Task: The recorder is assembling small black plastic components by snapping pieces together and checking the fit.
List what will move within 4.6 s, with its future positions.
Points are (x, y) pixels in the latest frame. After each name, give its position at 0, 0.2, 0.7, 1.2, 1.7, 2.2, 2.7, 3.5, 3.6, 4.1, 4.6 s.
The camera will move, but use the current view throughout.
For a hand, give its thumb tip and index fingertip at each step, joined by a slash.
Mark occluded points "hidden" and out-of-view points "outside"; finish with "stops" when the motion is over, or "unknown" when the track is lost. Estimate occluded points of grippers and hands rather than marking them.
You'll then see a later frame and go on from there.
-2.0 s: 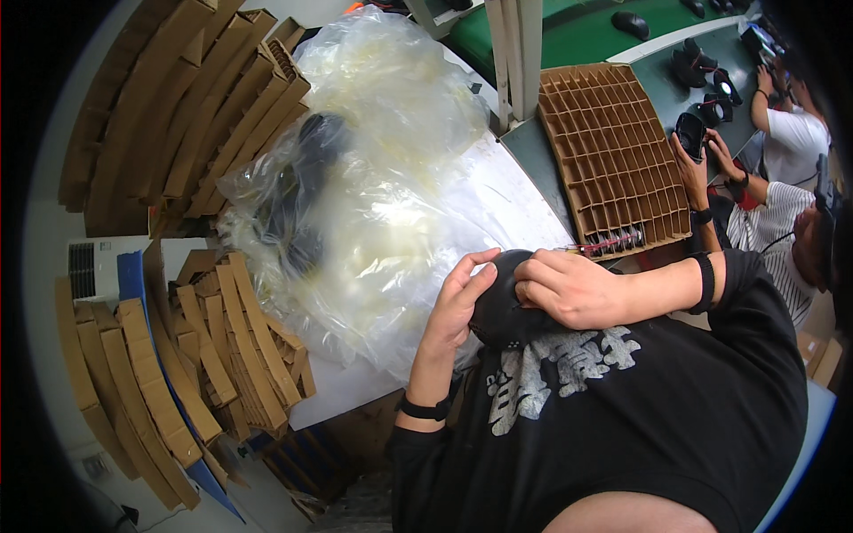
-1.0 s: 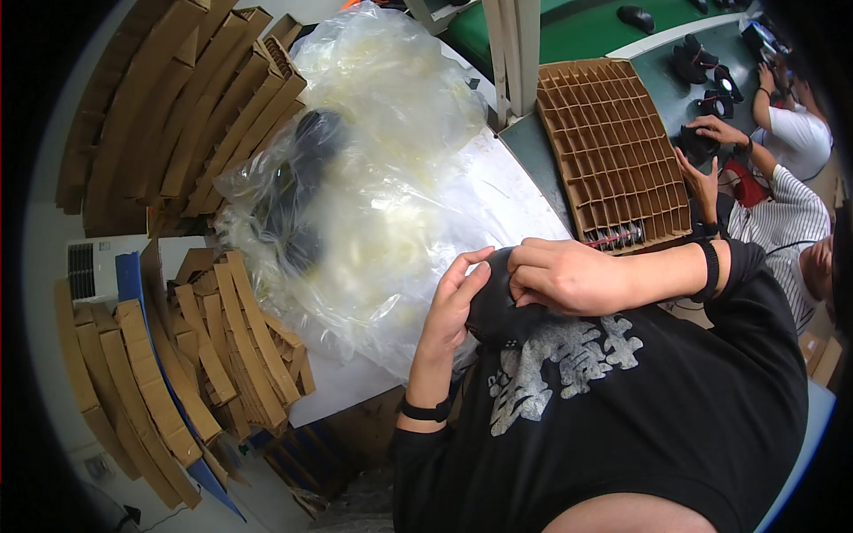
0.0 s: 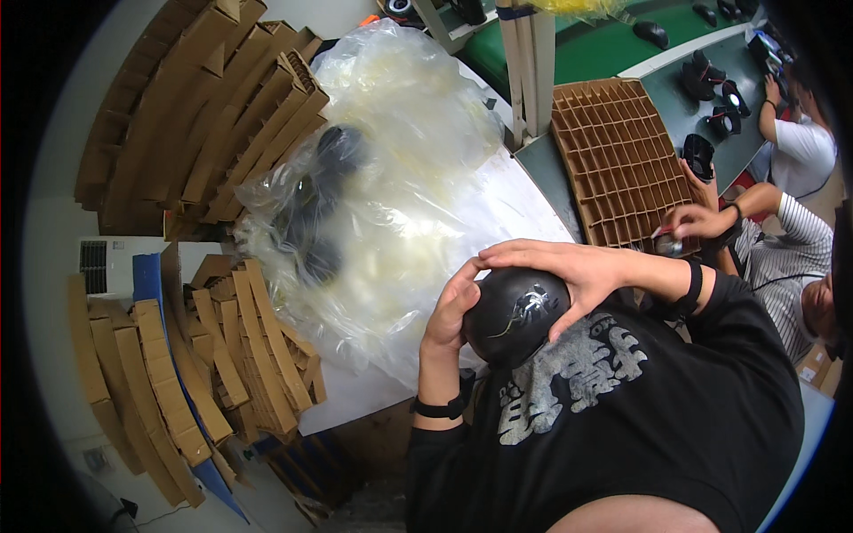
black plastic half shell: (496, 326) (504, 317) (510, 305) (509, 300) (507, 306) (522, 342) (544, 377) (540, 364) (543, 364) (529, 360) (536, 355)
black plastic half shell: (538, 304) (541, 290) (549, 285) (552, 282) (532, 264) (555, 300) (602, 346) (603, 338) (603, 340) (576, 350) (583, 339)
strip of yellowish clear tape: (513, 314) (497, 315) (513, 303) (512, 301) (528, 301) (544, 300) (578, 394) (564, 370) (565, 371) (535, 336) (548, 321)
left hand: (477, 285)/(497, 258) (479, 280)/(476, 260) (507, 315)/(491, 312) (461, 345)/(474, 316) (440, 286)/(487, 260) (459, 265)/(528, 264) (529, 354)/(553, 292) (512, 342)/(548, 319) (513, 338)/(548, 310) (494, 303)/(538, 289) (511, 286)/(547, 281)
right hand: (553, 339)/(495, 261) (547, 323)/(507, 254) (546, 317)/(523, 255) (547, 312)/(529, 249) (538, 271)/(516, 229) (549, 255)/(504, 274) (587, 322)/(545, 322) (595, 305)/(533, 279) (588, 301)/(529, 278) (569, 345)/(550, 322) (577, 322)/(578, 304)

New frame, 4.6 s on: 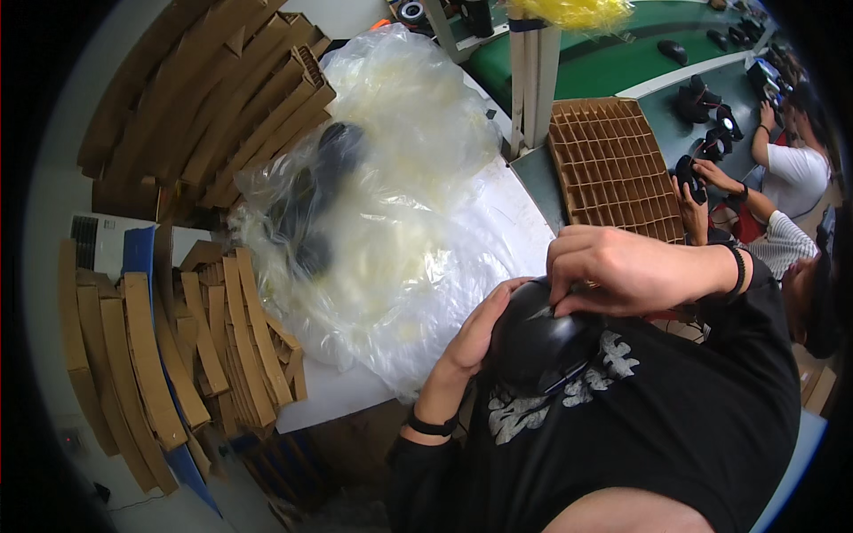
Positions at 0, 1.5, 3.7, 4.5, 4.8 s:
black plastic half shell: (526, 350) (546, 347) (476, 334) (478, 221) (562, 201)
black plastic half shell: (573, 336) (588, 324) (521, 310) (569, 266) (624, 257)
strip of yellowish clear tape: (541, 313) (590, 298) hidden hidden hidden
left hand: (504, 284)/(539, 282) (531, 287)/(559, 276) (458, 278)/(499, 256) (422, 220)/(441, 199) (521, 185)/(550, 178)
right hand: (569, 315)/(570, 297) (597, 299)/(601, 293) (627, 66)/(607, 22) (586, 253)/(559, 257) (649, 245)/(623, 243)

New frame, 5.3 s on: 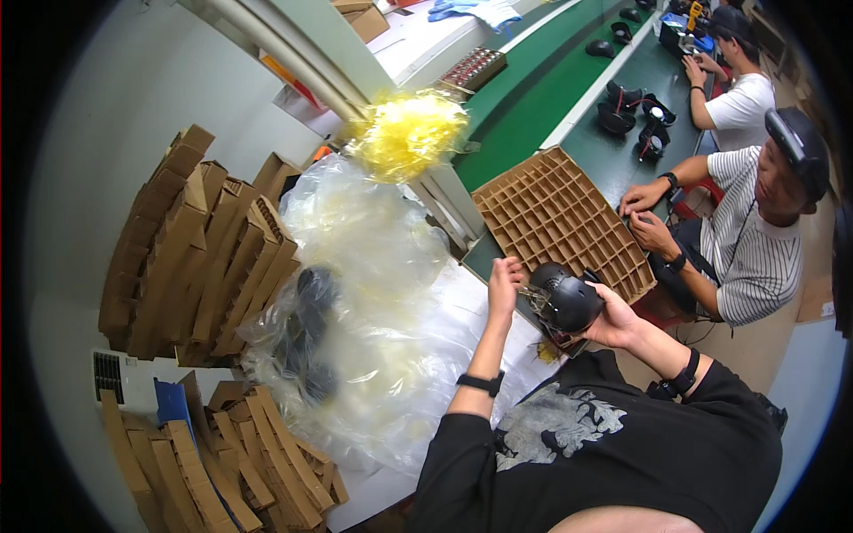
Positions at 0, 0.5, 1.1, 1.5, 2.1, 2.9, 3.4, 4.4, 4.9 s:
black plastic half shell: (574, 305) (517, 242) hidden hidden (529, 131) stops
black plastic half shell: (316, 381) (316, 381) (316, 381) (316, 381) (316, 381) (311, 389) (311, 392) (401, 455) (417, 415)
black plastic half shell: (324, 376) (324, 376) (324, 376) (324, 376) (324, 376) (317, 379) (316, 383) (426, 439) (438, 398)
clear plastic bag: (365, 362) (365, 362) (365, 362) (365, 362) (366, 373) (366, 357) (356, 367) (346, 378) (346, 378)
strip of yellowish clear tape: (536, 298) (484, 289) (338, 182) hidden hidden hidden hidden hidden hidden
strip of yellowish clear tape: hidden hidden hidden hidden hidden hidden hidden (447, 424) (445, 400)
left hand: (493, 263)/(511, 263) (483, 305)/(479, 299) (408, 174)/(335, 176) (393, 243)/(343, 210) (454, 406)/(448, 403) (348, 377)/(328, 382) (348, 374)/(321, 375) (405, 477)/(406, 450) (422, 404)/(407, 387)
right hand: (586, 283)/(561, 291) (515, 220)/(504, 231) (492, 130)/(487, 136) (506, 156)/(503, 160) (490, 354)/(477, 347) (487, 400)/(475, 393) (484, 402)/(471, 395) (476, 459)/(410, 410) (465, 416)/(451, 406)

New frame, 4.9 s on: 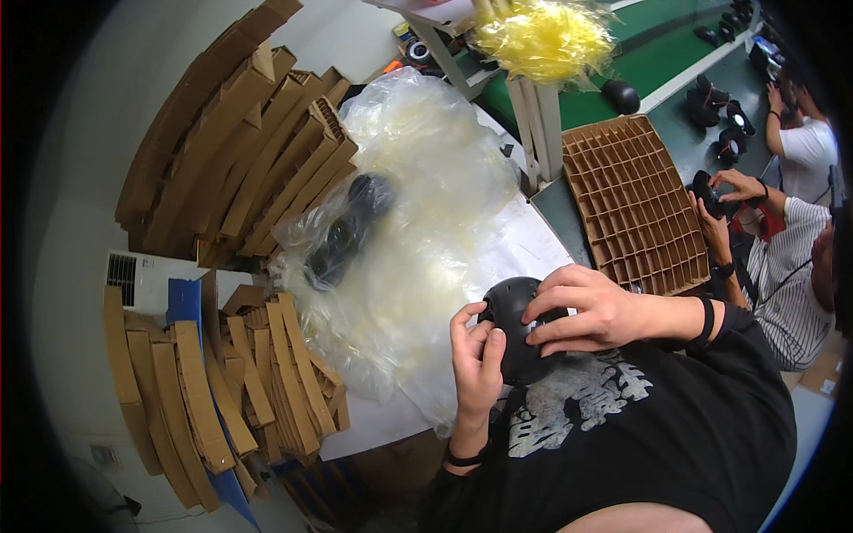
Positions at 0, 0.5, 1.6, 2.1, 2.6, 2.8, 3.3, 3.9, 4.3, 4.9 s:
black plastic half shell: (507, 333) (522, 312) (519, 303) (502, 329) (565, 318) (570, 337) (584, 207) (724, 201) stops
black plastic half shell: (536, 317) (545, 296) (540, 276) (537, 307) (590, 295) (606, 281) (667, 310) (646, 259) (622, 187) (608, 109)
strip of yellowish clear tape: (533, 324) (543, 306) (651, 221) (556, 47) hidden hidden hidden hidden hidden hidden
strip of yellowish clear tape: hidden hidden hidden hidden hidden hidden hidden (609, 261) (590, 249) (530, 19)
left hand: (497, 326)/(482, 304) (524, 292)/(517, 266) (509, 314)/(493, 268) (464, 332)/(479, 286) (505, 280)/(560, 278) (521, 294)/(556, 289) (553, 198)/(576, 189) (595, 254)/(599, 228) (587, 269)/(587, 268) (577, 57)/(525, 17)
right hand: (549, 347)/(541, 332) (546, 315)/(551, 308) (700, 151)/(684, 162) (561, 42)/(564, 27) (587, 286)/(545, 255) (619, 252)/(591, 257) (669, 301)/(653, 299) (650, 247)/(626, 253) (624, 175)/(615, 166) (614, 96)/(608, 101)

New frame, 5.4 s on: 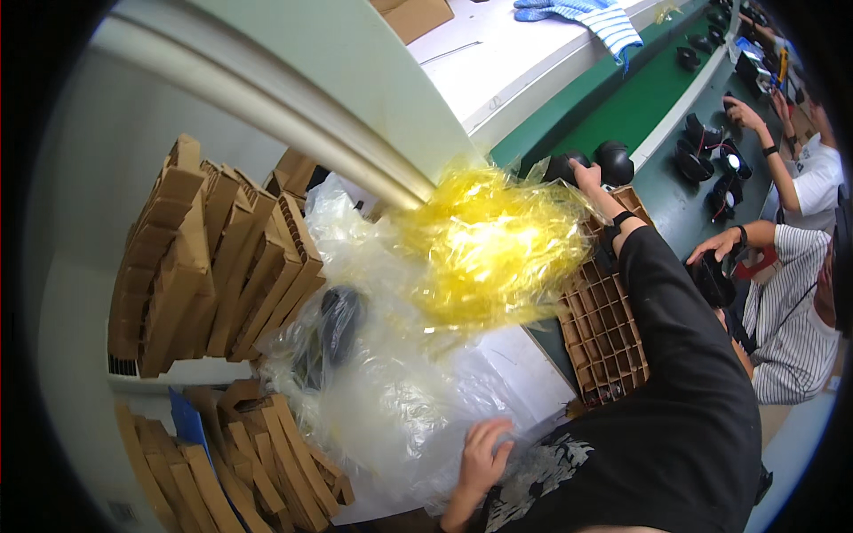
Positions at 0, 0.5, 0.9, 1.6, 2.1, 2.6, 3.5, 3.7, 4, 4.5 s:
black plastic half shell: (613, 163) (633, 143) (627, 127) hidden hidden hidden (644, 140) stops
black plastic half shell: (565, 169) (611, 152) stops
black plastic half shell: hidden hidden hidden (323, 343) (323, 343) (348, 359) (428, 460) (451, 490) (438, 514) (461, 524)
black plastic half shell: hidden hidden hidden (327, 337) (327, 337) (354, 354) (436, 453) (465, 483) (449, 505) (479, 519)
clear plastic bag: (393, 393) (393, 393) (393, 393) (379, 402) (366, 399) (373, 394) (430, 409) (425, 353) (394, 420) (394, 420)
strip of yellowish clear tape: hidden hidden hidden hidden hidden hidden hidden hidden (441, 484) (464, 509)
left hand: (508, 440)/(504, 427) (479, 488)/(472, 485) (462, 482)/(454, 478) (416, 406)/(389, 404) (364, 352)/(337, 348) (371, 355)/(342, 352) (457, 452)/(441, 450) (463, 490)/(449, 489) (441, 527)/(434, 511) (437, 524)/(442, 503)
right hand: (568, 160)/(590, 164) (607, 155)/(619, 158) (618, 140)/(628, 133) (541, 279)/(538, 277) (453, 493)/(445, 487) (449, 480)/(441, 471) (422, 396)/(418, 392) (430, 359)/(423, 356) (437, 418)/(443, 409) (468, 516)/(462, 510)

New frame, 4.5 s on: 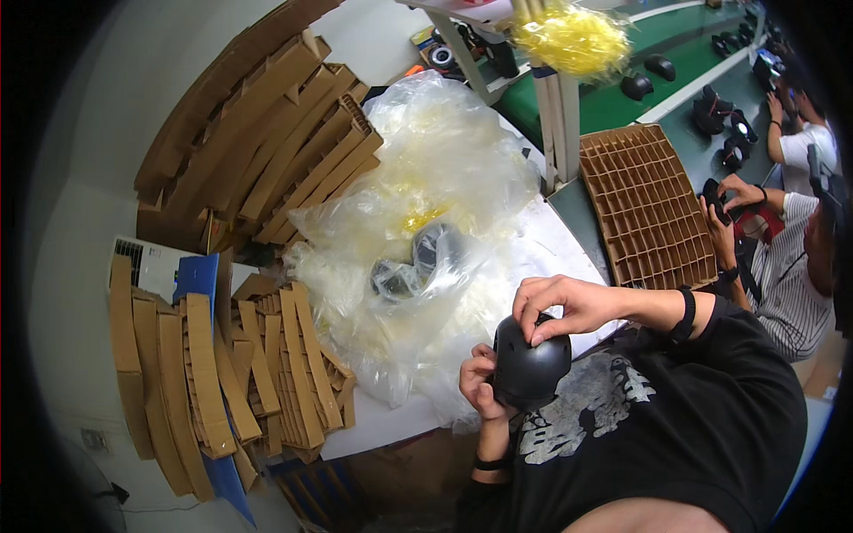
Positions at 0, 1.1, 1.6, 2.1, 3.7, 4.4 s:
black plastic half shell: (525, 365) (547, 305) (557, 277) (533, 301) (561, 302) (418, 335)
black plastic half shell: (549, 352) (569, 297) (580, 271) (554, 289) (628, 156) (657, 193)
strip of yellowish clear tape: (533, 336) (569, 258) (582, 227) (661, 85) hidden hidden
left hand: (484, 388)/(488, 367) (518, 291)/(530, 267) (514, 257)/(524, 238) (521, 298)/(509, 267) (510, 274)/(517, 297) (398, 329)/(413, 313)
right hand: (537, 346)/(530, 340) (574, 225)/(571, 242) (596, 186)/(591, 209) (689, 69)/(677, 71) (622, 170)/(639, 152) (635, 138)/(634, 134)

